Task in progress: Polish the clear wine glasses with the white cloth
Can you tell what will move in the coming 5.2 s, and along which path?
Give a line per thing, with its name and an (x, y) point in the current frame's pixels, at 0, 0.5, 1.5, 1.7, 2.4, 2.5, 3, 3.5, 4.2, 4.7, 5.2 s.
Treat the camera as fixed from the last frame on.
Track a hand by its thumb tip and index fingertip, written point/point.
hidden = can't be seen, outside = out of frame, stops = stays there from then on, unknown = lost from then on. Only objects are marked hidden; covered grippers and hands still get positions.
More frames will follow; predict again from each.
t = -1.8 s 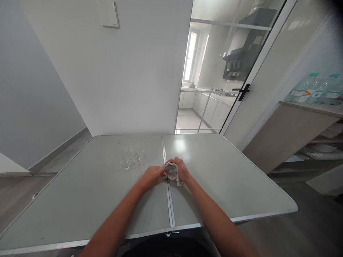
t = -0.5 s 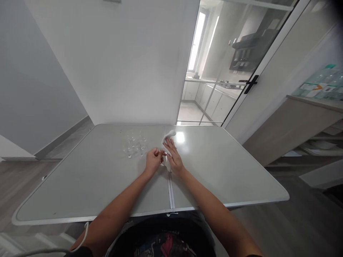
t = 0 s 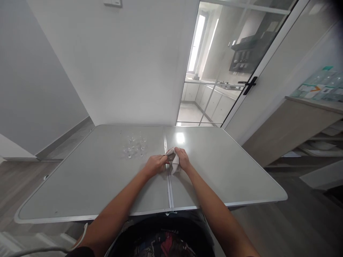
white cloth: (174, 161) (170, 158) (176, 161) (179, 152) (167, 161) (168, 159) (171, 164) (167, 162) (167, 163) (168, 162) (172, 167)
clear wine glass: (170, 156) (169, 149) (170, 157) (172, 155) (165, 152) (164, 152) stops
left hand: (167, 162)/(164, 164) (168, 154)/(162, 156) (170, 159)/(166, 160) (168, 154)/(164, 157) (165, 153)/(157, 157) (166, 153)/(157, 154) (166, 154)/(163, 144) (163, 151)/(157, 144) (163, 151)/(159, 144) (166, 153)/(160, 144) (164, 155)/(162, 144)
right hand: (176, 147)/(173, 153) (178, 146)/(172, 146) (179, 149)/(177, 148) (184, 145)/(184, 142) (170, 150)/(166, 153) (172, 150)/(167, 153) (168, 156)/(164, 154) (165, 156)/(165, 157) (164, 156)/(166, 157) (166, 156)/(168, 157) (168, 155)/(167, 160)

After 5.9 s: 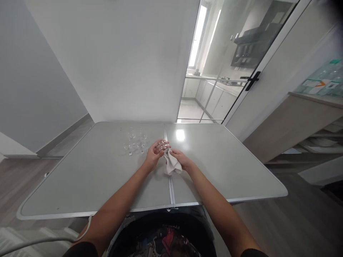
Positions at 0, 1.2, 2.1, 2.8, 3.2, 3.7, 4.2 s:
white cloth: (172, 163) (180, 170) (179, 168) (173, 165) (170, 164) (175, 151) (169, 156)
clear wine glass: (162, 148) (167, 155) (166, 153) (167, 152) (162, 149) (162, 147) (159, 146)
left hand: (165, 152)/(164, 141) (166, 169)/(171, 151) (167, 161)/(169, 147) (167, 159)/(168, 147) (167, 151)/(162, 143) (165, 150)/(160, 141) (165, 149)/(157, 140)
right hand: (168, 152)/(167, 157) (177, 161)/(172, 164) (174, 155)/(172, 161) unknown

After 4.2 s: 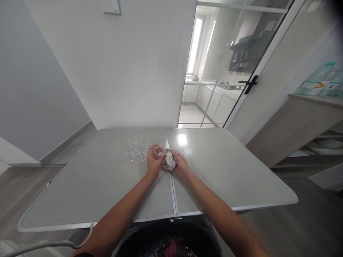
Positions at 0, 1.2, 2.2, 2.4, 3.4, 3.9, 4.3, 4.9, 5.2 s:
clear wine glass: (159, 152) (154, 156) stops
left hand: (165, 155)/(157, 147) (163, 152)/(162, 150) (164, 153)/(163, 151) stops
right hand: (171, 153)/(170, 153) (167, 162)/(164, 152) (170, 160)/(167, 149) stops

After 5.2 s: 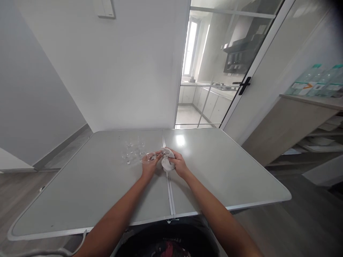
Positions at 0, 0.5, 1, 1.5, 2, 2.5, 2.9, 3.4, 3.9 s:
white cloth: (168, 161) (166, 163) (168, 165) (173, 171) (170, 170) (180, 163) (187, 159) (186, 159) (159, 153)
clear wine glass: (152, 157) (150, 156) (152, 157) (153, 155) (160, 158) (183, 145) (188, 145) stops
left hand: (163, 155)/(162, 153) (159, 153)/(158, 150) (161, 154)/(160, 153) (161, 154)/(162, 155) (167, 160)/(167, 158) (166, 157)/(166, 155) (163, 156)/(166, 156) (164, 157)/(166, 159) (161, 160)/(160, 166)
right hand: (168, 159)/(165, 149) (167, 161)/(162, 153) (169, 160)/(164, 151) (172, 155)/(172, 162) (167, 161)/(164, 159) (180, 151)/(180, 151) (186, 148)/(188, 148) (186, 149)/(187, 149) (158, 149)/(159, 147)

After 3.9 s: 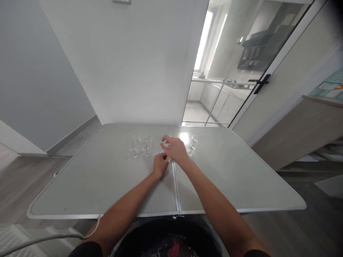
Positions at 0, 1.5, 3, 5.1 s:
white cloth: (167, 148) (177, 153) (177, 152) (174, 154)
clear wine glass: (147, 148) (163, 147) (170, 149) (169, 152)
left hand: (168, 155)/(167, 161) (160, 145)/(161, 140) (167, 149)/(165, 143) (168, 149)/(169, 149)
right hand: (167, 144)/(167, 143) (183, 148)/(182, 145) (181, 147)/(179, 143) (177, 157)/(176, 143)

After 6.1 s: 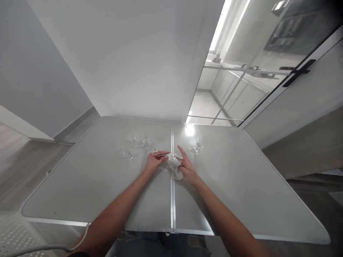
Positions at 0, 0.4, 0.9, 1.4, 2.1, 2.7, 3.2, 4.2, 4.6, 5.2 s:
white cloth: (175, 165) (173, 159) (174, 158) (183, 153) (186, 154) (181, 155) (185, 146) (182, 164) (180, 166) (176, 160)
clear wine glass: (169, 159) (168, 156) (167, 157) (166, 150) (179, 154) (177, 156) (178, 156) (178, 164) (178, 168) (176, 164)
left hand: (167, 157)/(167, 156) (166, 156)/(167, 155) (164, 153)/(165, 154) (157, 149)/(158, 148) (161, 153)/(169, 152) (173, 164)/(175, 162) (173, 162)/(175, 163) (175, 170)/(173, 173) (175, 172)/(171, 177) (172, 168)/(171, 173)
right hand: (177, 169)/(177, 148) (177, 167)/(174, 149) (176, 170)/(168, 157) (185, 159)/(190, 145) (185, 160)/(187, 150) (190, 151)/(185, 146) (182, 160)/(177, 156) (180, 170)/(177, 161) (179, 172)/(175, 165) (178, 171)/(176, 170)

